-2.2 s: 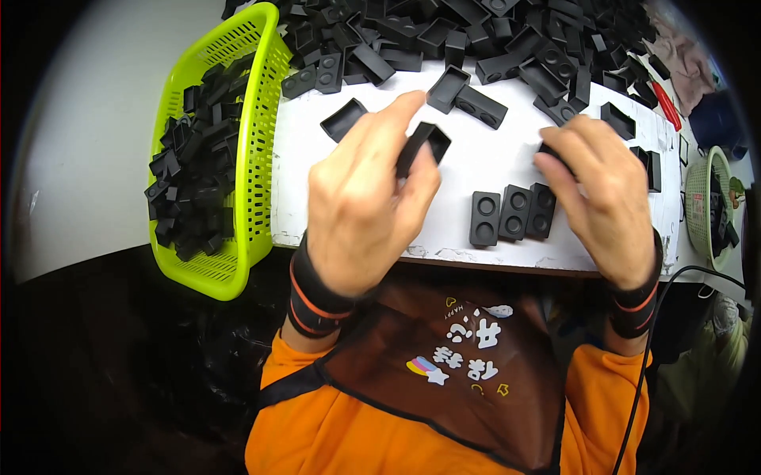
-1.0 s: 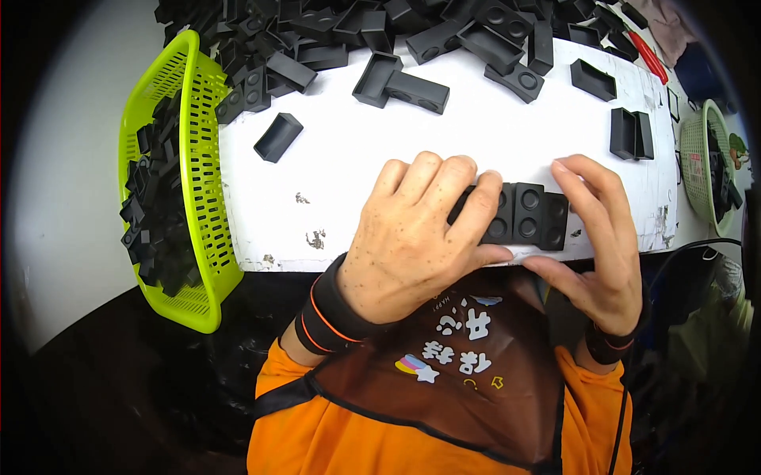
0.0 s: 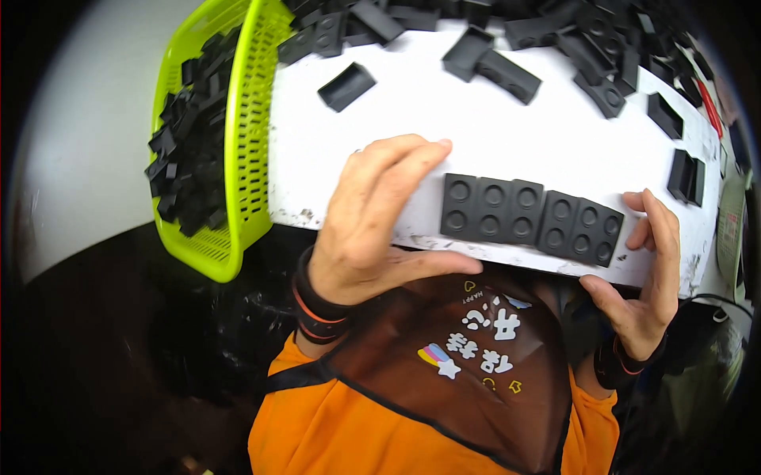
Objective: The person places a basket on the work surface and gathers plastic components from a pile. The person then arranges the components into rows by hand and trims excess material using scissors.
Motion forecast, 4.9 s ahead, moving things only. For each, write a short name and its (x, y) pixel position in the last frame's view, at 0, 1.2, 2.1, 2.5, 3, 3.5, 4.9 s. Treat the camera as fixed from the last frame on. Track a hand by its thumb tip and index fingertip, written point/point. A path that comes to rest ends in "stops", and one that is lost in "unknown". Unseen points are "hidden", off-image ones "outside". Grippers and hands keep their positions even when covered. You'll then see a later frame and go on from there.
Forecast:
black plastic block: (459, 205) (463, 200) (481, 195) hidden hidden hidden hidden
black plastic block: (492, 210) (498, 206) (525, 182) (508, 196) (488, 211) (470, 225) hidden
black plastic block: (524, 214) (535, 208) (558, 183) (534, 196) (515, 209) (497, 221) (537, 177)
black plastic block: (556, 223) (566, 216) (585, 197) (566, 198) (543, 213) (522, 226) (559, 185)
black plastic block: (586, 232) (592, 217) (605, 211) (590, 215) (569, 221) (546, 227) (580, 192)
black plastic block: (608, 236) (613, 226) hidden hidden (612, 236) (574, 234) (597, 203)
left hand: (464, 264)/(442, 143) (477, 255)/(475, 211) (472, 233)/(470, 153) (516, 237)/(541, 151) (453, 252)/(515, 155) (493, 270)/(515, 172) (559, 239)/(547, 125)
right hand: (580, 279)/(641, 188) (576, 261)/(593, 226) (597, 242)/(625, 178) (562, 234)/(594, 152) (611, 256)/(605, 174) (548, 271)/(563, 190) (622, 213)/(614, 178)

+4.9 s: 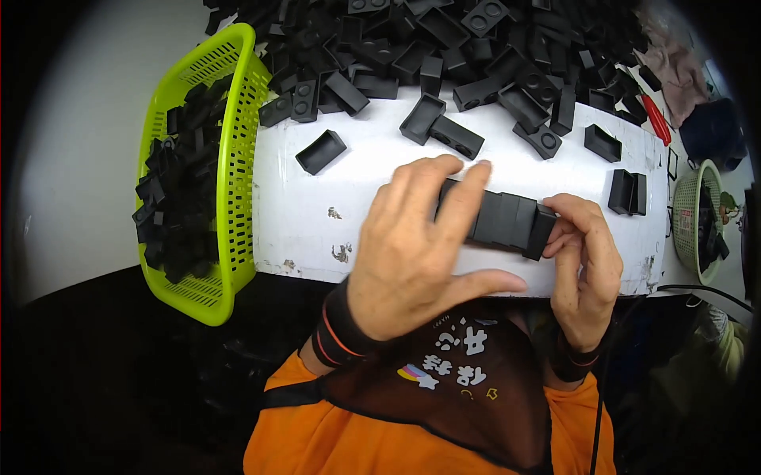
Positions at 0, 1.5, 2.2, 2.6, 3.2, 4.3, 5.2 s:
black plastic block: (422, 119) (422, 119) (422, 119) (430, 118) (426, 244) hidden (417, 248)
black plastic block: (457, 137) hidden (434, 251) (451, 251) (451, 251) (439, 238) (450, 247)
black plastic block: (622, 191) (622, 191) (622, 191) (622, 191) (622, 191) (466, 254) (479, 248)
black plastic block: (639, 194) (514, 236) (493, 259) (493, 259) (493, 259) (496, 251) (505, 251)
black plastic block: hidden hidden (551, 105) (554, 106) (540, 253) (521, 253) (535, 253)
black plastic block: (537, 138) (537, 138) (537, 138) (537, 138) (537, 138) (545, 257) (557, 256)
left hand: (507, 267)/(488, 176) (482, 266)/(493, 211) (427, 226)/(423, 209) (420, 146)/(414, 99) (413, 263)/(421, 210) (469, 298)/(485, 207) (422, 288)/(413, 196)
right hand: (564, 236)/(553, 209) (523, 261)/(522, 205) (533, 229)/(546, 182) (573, 140)/(578, 109) (555, 172)/(560, 149) (520, 288)/(541, 216) (582, 269)/(621, 210)

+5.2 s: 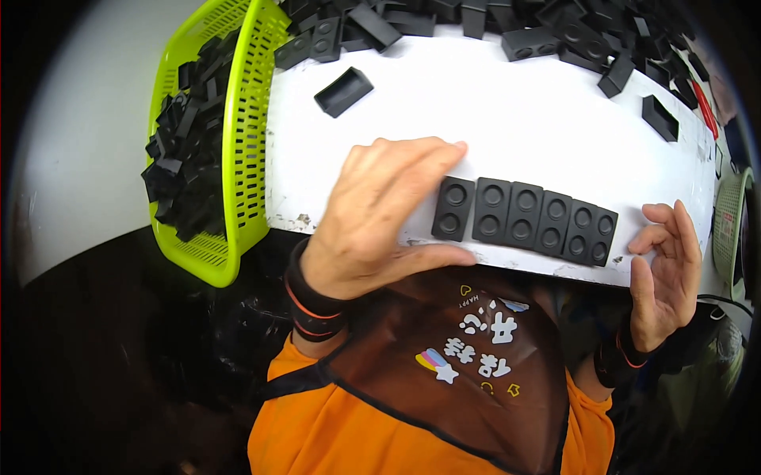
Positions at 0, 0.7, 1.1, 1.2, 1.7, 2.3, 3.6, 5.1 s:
black plastic block: (452, 209) (465, 201) (465, 199) (465, 199) hidden hidden (473, 253) hidden
black plastic block: (490, 211) (496, 207) (496, 206) (496, 206) hidden hidden (502, 262) hidden
black plastic block: (523, 216) (526, 213) (524, 213) (524, 213) hidden hidden (536, 265) hidden
black plastic block: (553, 223) (561, 218) (569, 221) (569, 221) hidden hidden (568, 270) hidden
black plastic block: (580, 232) (588, 227) (590, 228) (590, 228) hidden hidden (593, 275) hidden
black plastic block: (603, 237) (608, 233) (609, 234) (609, 234) hidden hidden (608, 276) hidden
left hand: (453, 257)/(451, 146) (472, 254)/(452, 174) (462, 254)/(425, 160) (461, 253)/(421, 155) (474, 252)/(486, 164) (553, 283)/(590, 216) (468, 288)/(485, 253) (472, 249)/(522, 153)
right hand: (627, 258)/(674, 199) (588, 263)/(629, 212) (598, 265)/(650, 214) (598, 266)/(656, 207) (519, 246)/(572, 180) (536, 246)/(637, 232) (588, 300)/(609, 270) (594, 256)/(588, 172)

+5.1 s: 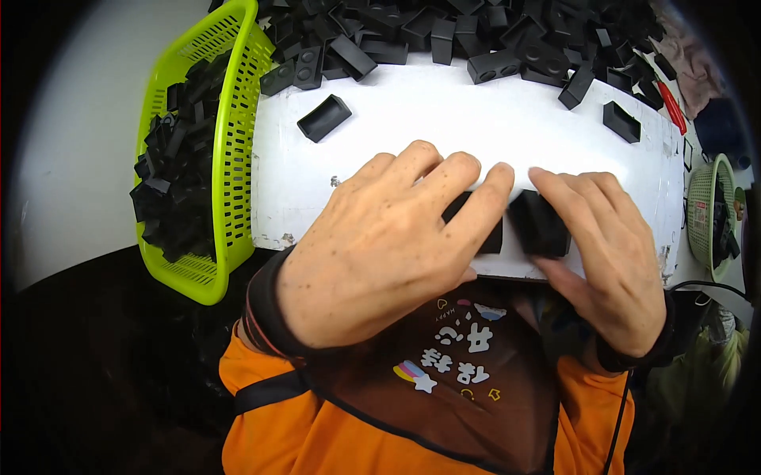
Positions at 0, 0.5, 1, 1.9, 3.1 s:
black plastic block: hidden hidden (572, 246) (553, 218) hidden
left hand: (450, 263)/(494, 172) (488, 264)/(503, 194) (490, 258)/(514, 190) (454, 165)/(446, 162) (345, 200)/(265, 142)
right hand: (569, 265)/(557, 186) (537, 269)/(546, 195) (562, 271)/(579, 206) (570, 183)/(572, 182) (586, 233)/(568, 212)

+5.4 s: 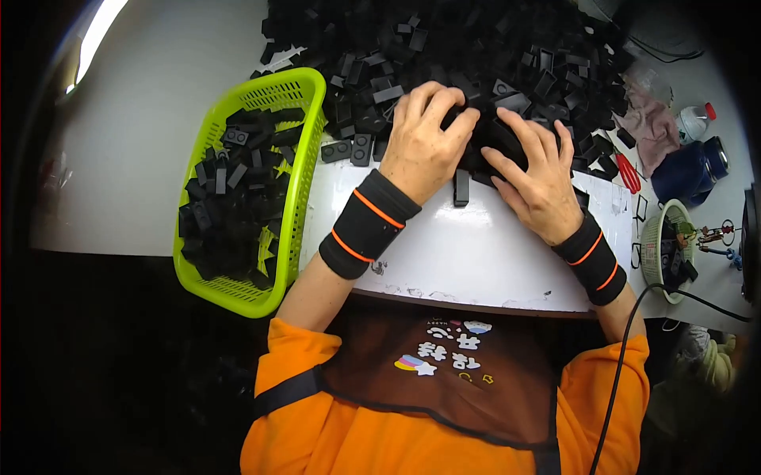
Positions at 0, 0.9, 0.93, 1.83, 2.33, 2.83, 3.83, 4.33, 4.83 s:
black plastic block: hidden (445, 255) (443, 257) (471, 268) (471, 268) (471, 268) (471, 268) (471, 268) (466, 291)
black plastic block: hidden (490, 258) (490, 258) (490, 258) (490, 258) (490, 258) (490, 258) (490, 258) (486, 288)
black plastic block: hidden (526, 182) (530, 187) (509, 278) (509, 278) (509, 278) (496, 281) (492, 274) (511, 294)
black plastic block: hidden hidden hidden (510, 213) (536, 266) (526, 273) (520, 281) (509, 276) (530, 294)
black plastic block: hidden hidden hidden (455, 178) (441, 256) (409, 272) (427, 265) (435, 262) (444, 282)
left hand: (463, 128)/(474, 107) (434, 255)/(438, 230) (426, 253)/(430, 229) (461, 201)/(461, 185) (426, 282)/(433, 250) (405, 261)/(415, 244) (486, 301)/(507, 250) (442, 302)/(440, 215) (456, 322)/(453, 277)
right hand: (500, 178)/(492, 150) (534, 208)/(535, 178) (537, 206)/(537, 177) (530, 232)/(527, 208) (528, 304)/(543, 269) (589, 231)/(598, 194) (536, 300)/(545, 250) (530, 311)/(578, 235) (529, 319)/(531, 283)

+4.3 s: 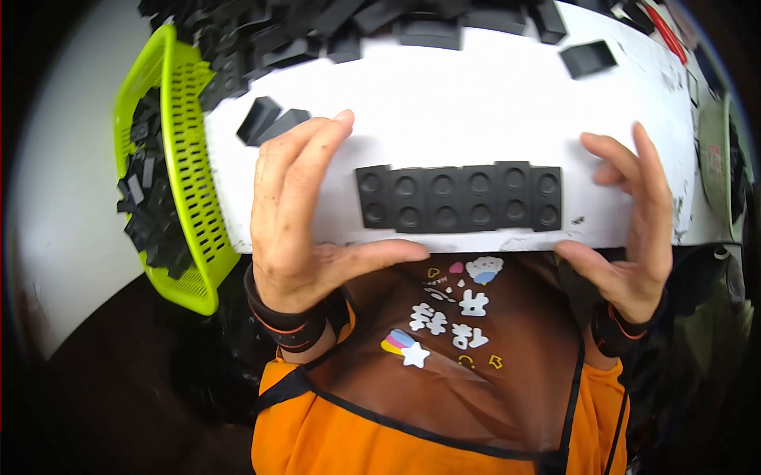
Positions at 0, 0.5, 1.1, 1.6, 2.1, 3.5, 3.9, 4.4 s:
black plastic block: (409, 199) (434, 235) (411, 160) hidden hidden hidden hidden hidden
black plastic block: (445, 199) (472, 232) (448, 144) (461, 157) (447, 187) (472, 238) (465, 198) (475, 192)
black plastic block: (479, 198) (519, 228) (511, 140) (514, 145) (483, 179) (506, 243) (496, 195) (513, 191)
black plastic block: (514, 195) (553, 224) (546, 143) (528, 166) (511, 187) (531, 243) (519, 195) (539, 190)
black plastic block: (375, 197) (394, 228) (357, 187) hidden hidden hidden hidden hidden
black plastic block: (546, 198) (578, 217) (601, 158) (572, 174) (540, 191) hidden hidden (560, 189)
left hand: (410, 249)/(352, 122) (436, 276)/(412, 213) (390, 222)/(337, 155) (452, 193)/(443, 107) (440, 229)/(447, 127) (462, 282)/(458, 230) (429, 136)/(409, 137) (423, 183)/(408, 155)
right hand: (555, 249)/(628, 123) (553, 266)/(552, 211) (583, 194)/(603, 123) (523, 188)/(511, 94) (525, 232)/(500, 123) (520, 274)/(538, 212) (530, 153)/(537, 143) (576, 182)/(578, 152)

